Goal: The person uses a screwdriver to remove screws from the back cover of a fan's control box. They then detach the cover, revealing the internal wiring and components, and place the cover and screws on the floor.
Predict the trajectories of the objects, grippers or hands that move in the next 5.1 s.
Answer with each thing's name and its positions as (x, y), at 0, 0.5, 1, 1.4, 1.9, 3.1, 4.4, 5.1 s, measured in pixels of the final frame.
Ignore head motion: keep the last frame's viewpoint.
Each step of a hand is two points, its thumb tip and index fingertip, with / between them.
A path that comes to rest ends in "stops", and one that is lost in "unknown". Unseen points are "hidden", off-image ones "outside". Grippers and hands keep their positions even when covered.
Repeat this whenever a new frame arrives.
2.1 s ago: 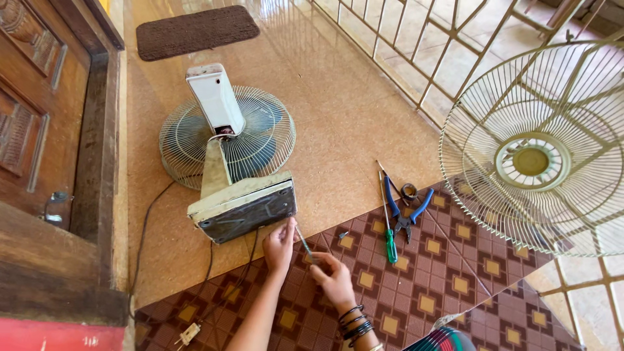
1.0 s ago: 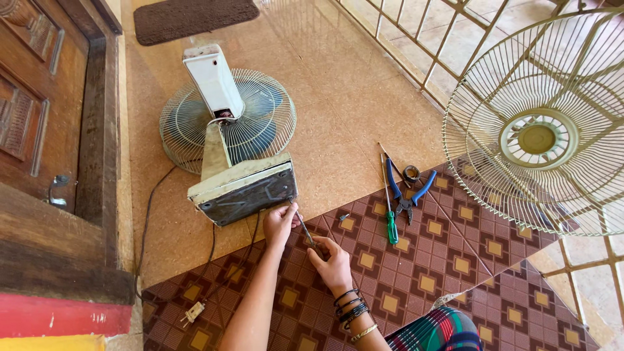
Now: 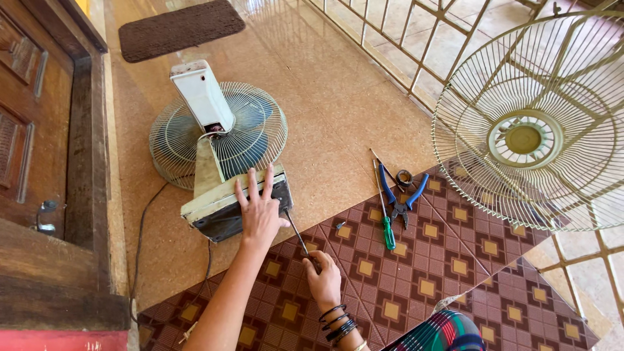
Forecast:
left hand: (288, 226)/(270, 213) (282, 224)/(271, 212) (282, 221)/(273, 211) (275, 219)/(272, 214) (273, 217)/(272, 214) stops
right hand: (305, 259)/(311, 256) (303, 254)/(299, 257) (302, 250)/(299, 253) (298, 255)/(304, 252) (305, 260)/(306, 246) (301, 257)/(308, 253) (307, 258)/(299, 255) (320, 250)/(308, 257)

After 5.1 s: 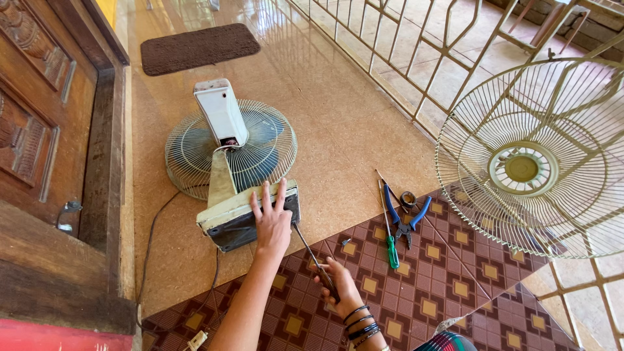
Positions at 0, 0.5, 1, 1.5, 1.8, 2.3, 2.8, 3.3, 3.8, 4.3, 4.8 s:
right hand: (327, 262)/(315, 268) (317, 267)/(315, 274) (319, 264)/(313, 272) (326, 264)/(319, 271) (323, 265)/(317, 272) (320, 266)/(314, 274) (321, 268)/(315, 274) (321, 267)/(314, 274) (313, 269)/(313, 272) (310, 270)/(309, 266) (311, 275)/(311, 260)

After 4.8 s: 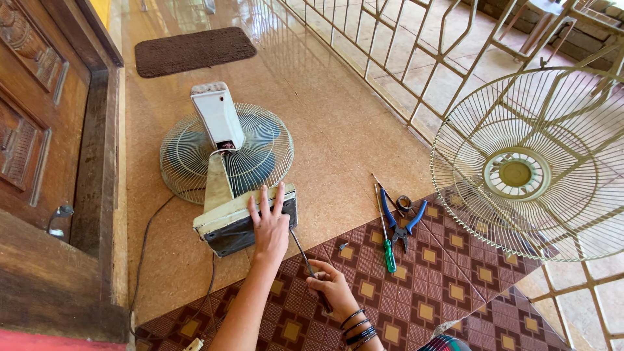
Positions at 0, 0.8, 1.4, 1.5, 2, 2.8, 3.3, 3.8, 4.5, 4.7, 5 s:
left hand: (281, 223)/(281, 228) (280, 224)/(280, 229) (277, 224)/(279, 229) (278, 225)/(280, 229) (279, 224)/(280, 228) (303, 234)/(297, 232) (303, 247)/(304, 252) stops
right hand: (308, 279)/(308, 263) (307, 270)/(307, 264) (313, 273)/(315, 270) (320, 268)/(319, 274) (314, 273)/(323, 270) (318, 277)/(319, 276) (312, 282)/(319, 277) (306, 293)/(317, 286) stops

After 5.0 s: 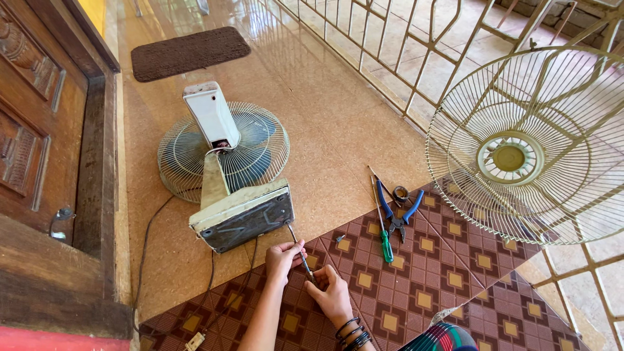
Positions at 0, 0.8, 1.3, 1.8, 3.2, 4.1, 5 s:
dark-handled screwdriver: (307, 269) (305, 268) (305, 268) (305, 268) (319, 266) (319, 266) (300, 275)
left hand: (301, 241)/(302, 246) (301, 247)/(302, 244) (302, 249)/(300, 243) (303, 248)/(299, 241) (288, 221)/(290, 224) (275, 232)/(277, 236) (225, 254)/(223, 250)
right hand: (307, 283)/(315, 279) (305, 287)/(315, 279) (305, 287)/(315, 277) (305, 287)/(315, 275) (316, 279)/(325, 274) (316, 278)/(325, 272) (294, 290)/(302, 274)

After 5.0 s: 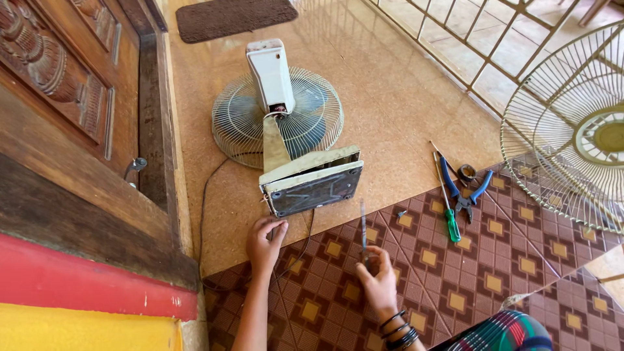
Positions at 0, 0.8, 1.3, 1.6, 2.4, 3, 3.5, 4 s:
dark-handled screwdriver: (365, 252) (309, 264) (311, 264) (311, 270) (312, 266) (307, 268) stops
left hand: (286, 225)/(281, 222) (292, 225)/(292, 232) (292, 222)/(294, 230) (286, 218)/(290, 226) (295, 222)/(298, 230) stops
right hand: (358, 266)/(366, 251) (314, 288)/(312, 265) (308, 286)/(316, 262) (314, 276)/(308, 279) (310, 271)/(317, 270) (302, 272)/(306, 277) (316, 264)/(305, 274) (296, 274)/(302, 275)

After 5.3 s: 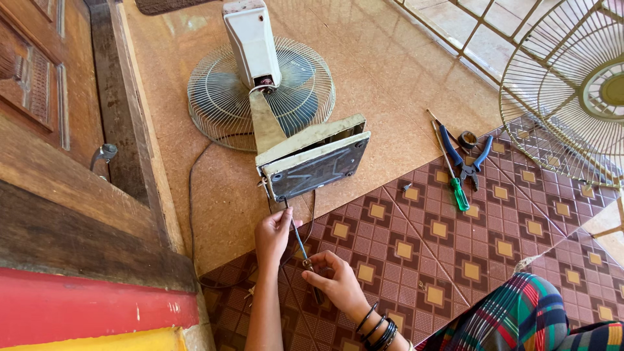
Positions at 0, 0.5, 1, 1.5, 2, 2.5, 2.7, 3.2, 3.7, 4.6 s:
dark-handled screwdriver: (306, 259) (307, 258) (309, 258) (307, 261) (302, 260) (309, 258) (309, 258) (310, 258) (312, 257) (314, 250)
right hand: (304, 274)/(310, 264) (305, 273)/(311, 263) (303, 273)/(309, 262) (302, 272)/(307, 267) (301, 268)/(306, 262) (307, 276)/(317, 272) (307, 276)/(318, 273) (307, 276)/(321, 272) (317, 255)/(314, 267) (317, 253)/(317, 252)

